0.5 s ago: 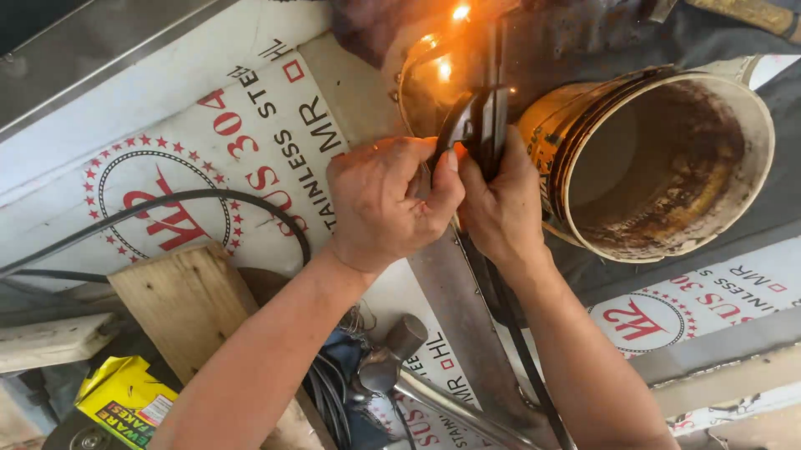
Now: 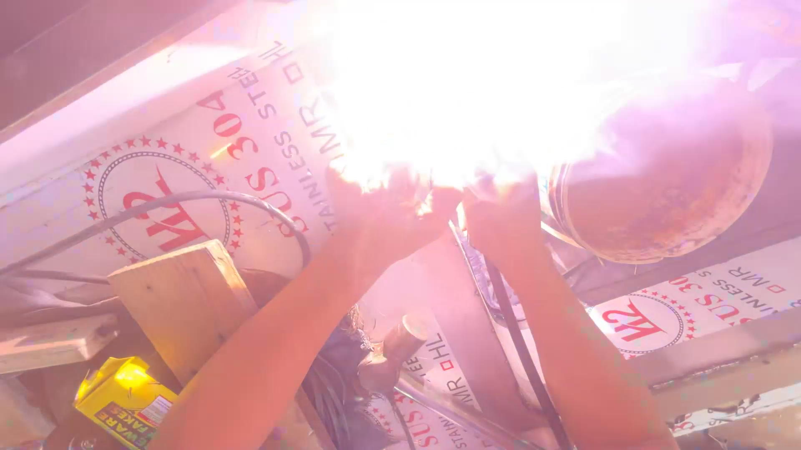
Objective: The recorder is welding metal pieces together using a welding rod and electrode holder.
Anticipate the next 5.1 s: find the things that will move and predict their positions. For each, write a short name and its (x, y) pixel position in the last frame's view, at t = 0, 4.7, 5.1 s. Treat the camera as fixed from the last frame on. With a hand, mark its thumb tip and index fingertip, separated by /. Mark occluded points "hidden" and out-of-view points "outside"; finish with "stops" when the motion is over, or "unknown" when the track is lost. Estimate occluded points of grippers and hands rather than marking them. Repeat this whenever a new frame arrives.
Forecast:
black electrode holder: (486, 188) outside outside
right hand: (462, 164)/(468, 194) (783, 345)/(762, 281) (767, 347)/(757, 287)

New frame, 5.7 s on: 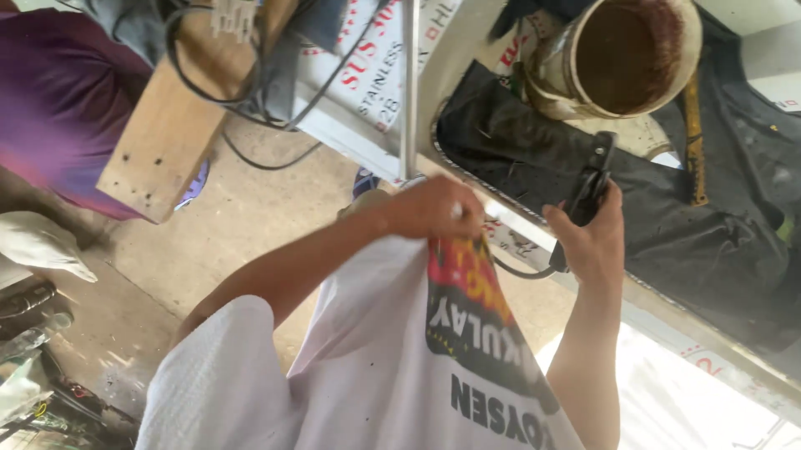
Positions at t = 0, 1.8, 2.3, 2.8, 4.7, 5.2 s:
black electrode holder: (583, 200) (605, 179) (645, 199) (643, 202) (701, 191) (670, 185)
left hand: (476, 234)/(463, 225) (576, 59)/(570, 68) unknown
right hand: (551, 206)/(586, 180) (599, 179)/(583, 182) (669, 199)/(625, 190) (678, 197)/(626, 188) (718, 195)/(711, 170) (677, 186)/(677, 169)

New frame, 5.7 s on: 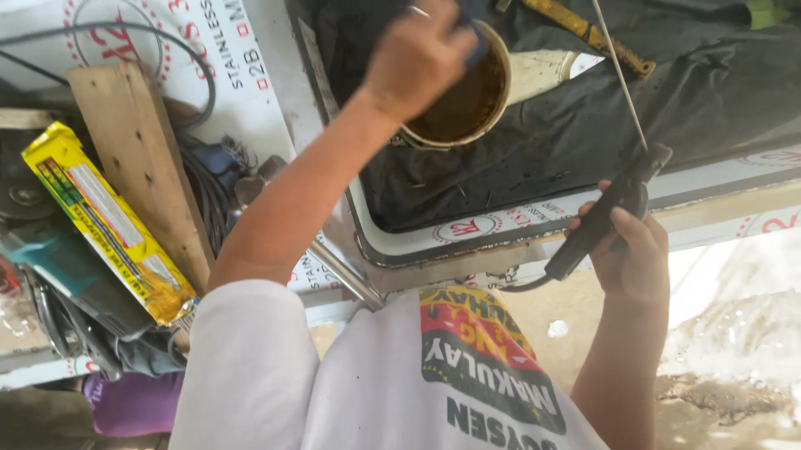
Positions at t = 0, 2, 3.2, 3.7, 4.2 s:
thin welding rod: (618, 69) (588, 65) (615, 53) (654, 52) (679, 70)
blue rag: (466, 35) hidden outside hidden hidden
right hand: (623, 214)/(608, 187) (611, 221)/(594, 191) (623, 213)/(603, 183) (642, 209)/(606, 181) (661, 203)/(615, 179)

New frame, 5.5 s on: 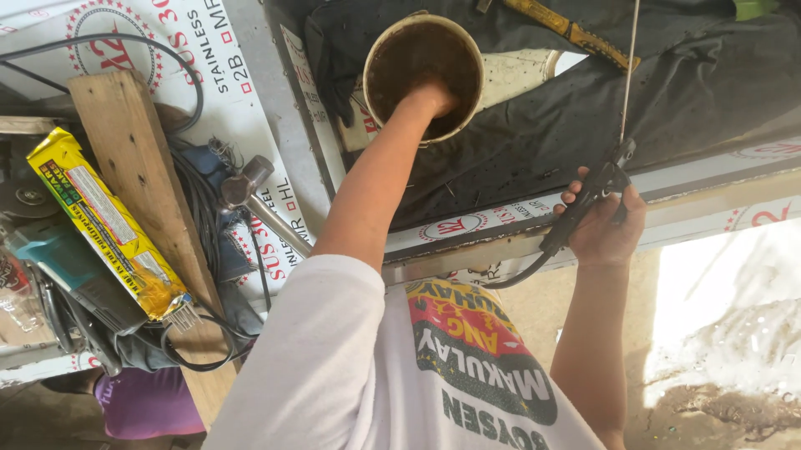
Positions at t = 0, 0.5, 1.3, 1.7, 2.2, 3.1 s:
thin welding rod: (630, 67) (621, 78) (621, 85) (619, 87) stops
blue rag: hidden (446, 103) (430, 101) (422, 100) (418, 81) (422, 81)
left hand: (453, 93)/(444, 78) (457, 79)/(443, 67) (435, 95)/(429, 78) (445, 83)/(423, 66) (432, 75)/(437, 57) (444, 89)/(447, 69)

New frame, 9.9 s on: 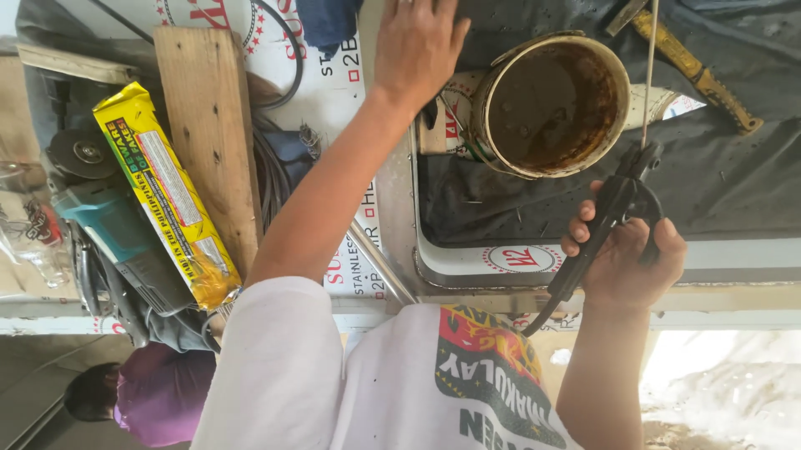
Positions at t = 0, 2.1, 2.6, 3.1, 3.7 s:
black electrode holder: (609, 215) (605, 219) (616, 226) (532, 193) (492, 194)
thin welding rod: (651, 65) (637, 67) (645, 91) (588, 70) (537, 69)
right hand: (673, 224)/(602, 196) (671, 225)/(592, 194) (678, 260)/(603, 206) (481, 251)/(529, 193) (417, 200)/(499, 187)

